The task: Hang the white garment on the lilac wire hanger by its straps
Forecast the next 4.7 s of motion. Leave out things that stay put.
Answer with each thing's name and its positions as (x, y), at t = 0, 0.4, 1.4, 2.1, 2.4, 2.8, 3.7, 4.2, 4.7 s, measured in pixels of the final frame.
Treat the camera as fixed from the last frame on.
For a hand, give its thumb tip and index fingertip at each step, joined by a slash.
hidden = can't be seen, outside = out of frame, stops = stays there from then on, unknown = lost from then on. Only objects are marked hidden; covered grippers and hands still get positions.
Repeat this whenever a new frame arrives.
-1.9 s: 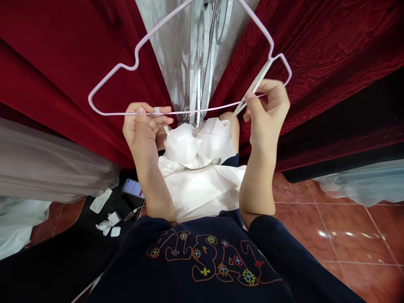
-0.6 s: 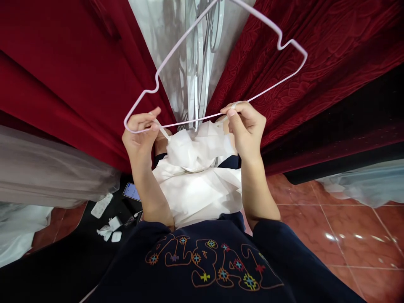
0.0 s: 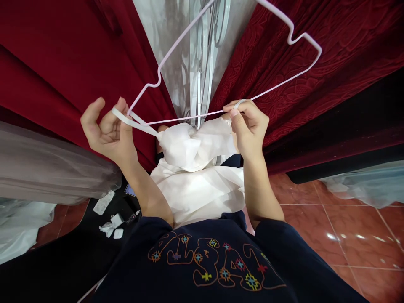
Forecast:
lilac wire hanger: (221, 111) (228, 110) (218, 111) (214, 112) (214, 111) (219, 115) (225, 114) (207, 115) (196, 112)
left hand: (129, 109)/(100, 103) (158, 87)/(155, 70) (108, 105)/(127, 116) (94, 111)/(127, 117) (100, 109)/(128, 117) (115, 107)/(147, 117) (120, 106)/(131, 98) (162, 103)/(179, 117) (156, 99)/(170, 119)
right hand: (232, 111)/(223, 115) (233, 112)/(224, 119) (323, 97)/(327, 83) (270, 73)/(284, 53) (270, 87)/(272, 75) (205, 118)/(203, 118) (208, 116)/(205, 119) (211, 121)/(206, 114) (243, 93)/(246, 93)

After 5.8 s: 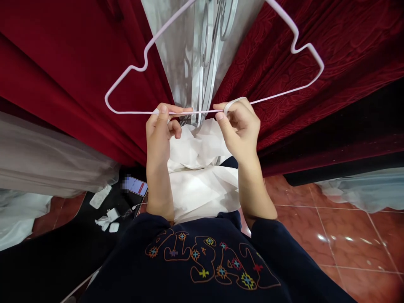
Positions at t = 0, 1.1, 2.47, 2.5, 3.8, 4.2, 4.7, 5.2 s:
lilac wire hanger: (213, 111) (225, 112) (208, 108) (208, 108) (219, 107) stops
left hand: (168, 98)/(180, 115) (160, 92)/(158, 94) (90, 84)/(111, 116) (90, 84)/(111, 116) (104, 89)/(121, 121) (165, 111)/(169, 115) (71, 91)/(96, 62) (92, 116)/(99, 100)
right hand: (219, 115)/(213, 112) (230, 112)/(223, 111) (307, 73)/(310, 59) (307, 72)/(310, 59) (209, 113)/(207, 115) (199, 115)/(200, 116) (202, 117)/(200, 118) (203, 116)/(202, 116)

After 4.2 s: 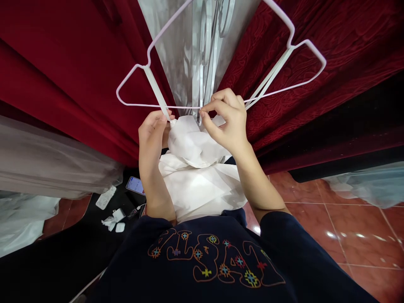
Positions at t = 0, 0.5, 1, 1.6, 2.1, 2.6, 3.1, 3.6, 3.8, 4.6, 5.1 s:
lilac wire hanger: (220, 106) (218, 107) (219, 105) (204, 108) (201, 103) (203, 106) (211, 106) (223, 100) (232, 99) (230, 104) (232, 103)
left hand: (166, 110)/(171, 115) (75, 95)/(97, 66) (96, 118)/(102, 103) (138, 108)/(146, 103) (144, 101)/(155, 105) (146, 102)/(155, 107) (150, 102)/(158, 109) (162, 110)/(161, 111) (143, 116)/(138, 113) (161, 100)/(141, 66) (156, 92)/(143, 65)
right hand: (201, 113)/(201, 114) (203, 115)/(201, 116) (205, 114)/(203, 114) (198, 114)/(197, 116) (258, 82)/(257, 81) (258, 70)/(264, 78) (354, 70)/(337, 71) (221, 101)/(220, 103) (226, 100)/(226, 102) (225, 106)/(223, 107) (223, 109)/(219, 108)

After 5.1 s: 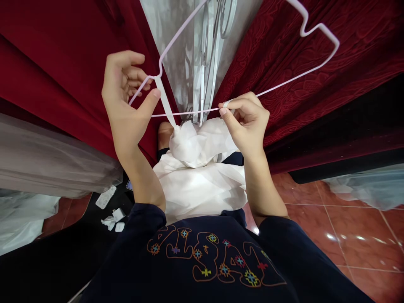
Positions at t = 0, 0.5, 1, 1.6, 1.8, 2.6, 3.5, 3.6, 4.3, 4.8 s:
lilac wire hanger: (232, 104) (236, 102) (211, 107) (208, 108) (209, 108) (218, 106) (221, 107) (223, 107) (229, 105) (206, 111)
left hand: (157, 93)/(144, 66) (125, 103)/(144, 108) (100, 96)/(124, 109) (100, 94)/(125, 111) (98, 94)/(128, 111) (94, 97)/(131, 116) (157, 111)/(169, 114) (165, 112)/(175, 115) (73, 89)/(109, 74) (147, 103)/(168, 112)
right hand: (223, 110)/(220, 109) (222, 106)/(219, 105) (337, 78)/(349, 62) (299, 50)/(304, 47) (296, 47)/(297, 42) (262, 83)/(258, 93) (217, 106)/(219, 115) (216, 107)/(219, 116) (221, 105)/(225, 114) (213, 108)/(217, 116)

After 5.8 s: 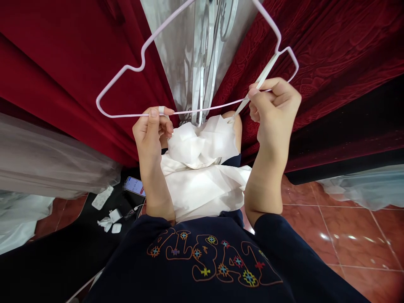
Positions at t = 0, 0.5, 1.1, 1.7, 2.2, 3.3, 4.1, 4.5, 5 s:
lilac wire hanger: (201, 110) (207, 111) (232, 105) (222, 107) (232, 104) (213, 108) stops
left hand: (151, 101)/(170, 120) (154, 101)/(171, 115) (171, 116)/(165, 102) (139, 125)/(121, 110) (169, 95)/(167, 80) (92, 104)/(128, 117) (93, 99)/(126, 117) (96, 97)/(129, 120) (106, 111)/(154, 113)
right hand: (249, 87)/(252, 91) (358, 66)/(333, 67) (239, 103)/(229, 112) (231, 106)/(222, 112) (233, 108)/(223, 112) (310, 104)/(318, 86) (265, 87)/(282, 67) (240, 122)/(241, 96) (201, 118)/(197, 111)

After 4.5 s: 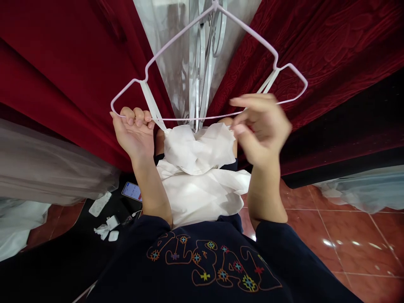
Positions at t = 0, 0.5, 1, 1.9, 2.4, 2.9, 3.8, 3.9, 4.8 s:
lilac wire hanger: (210, 118) (206, 118) (213, 119) (220, 119) (210, 120) (198, 119) (193, 123) (196, 123) (203, 122)
left hand: (98, 107)/(129, 127) (107, 119)/(152, 120) (117, 119)/(167, 128) (77, 117)/(99, 98) (153, 112)/(163, 120) (154, 108)/(165, 123) (143, 109)/(157, 131) (144, 108)/(156, 130) (150, 111)/(159, 131)
right hand: (230, 128)/(230, 105) (197, 125)/(192, 118) (198, 122)/(194, 123) (199, 122)/(197, 124) (193, 121)/(191, 122) (250, 107)/(243, 102) (255, 81)/(260, 96) (265, 77)/(268, 91) (313, 102)/(307, 97)

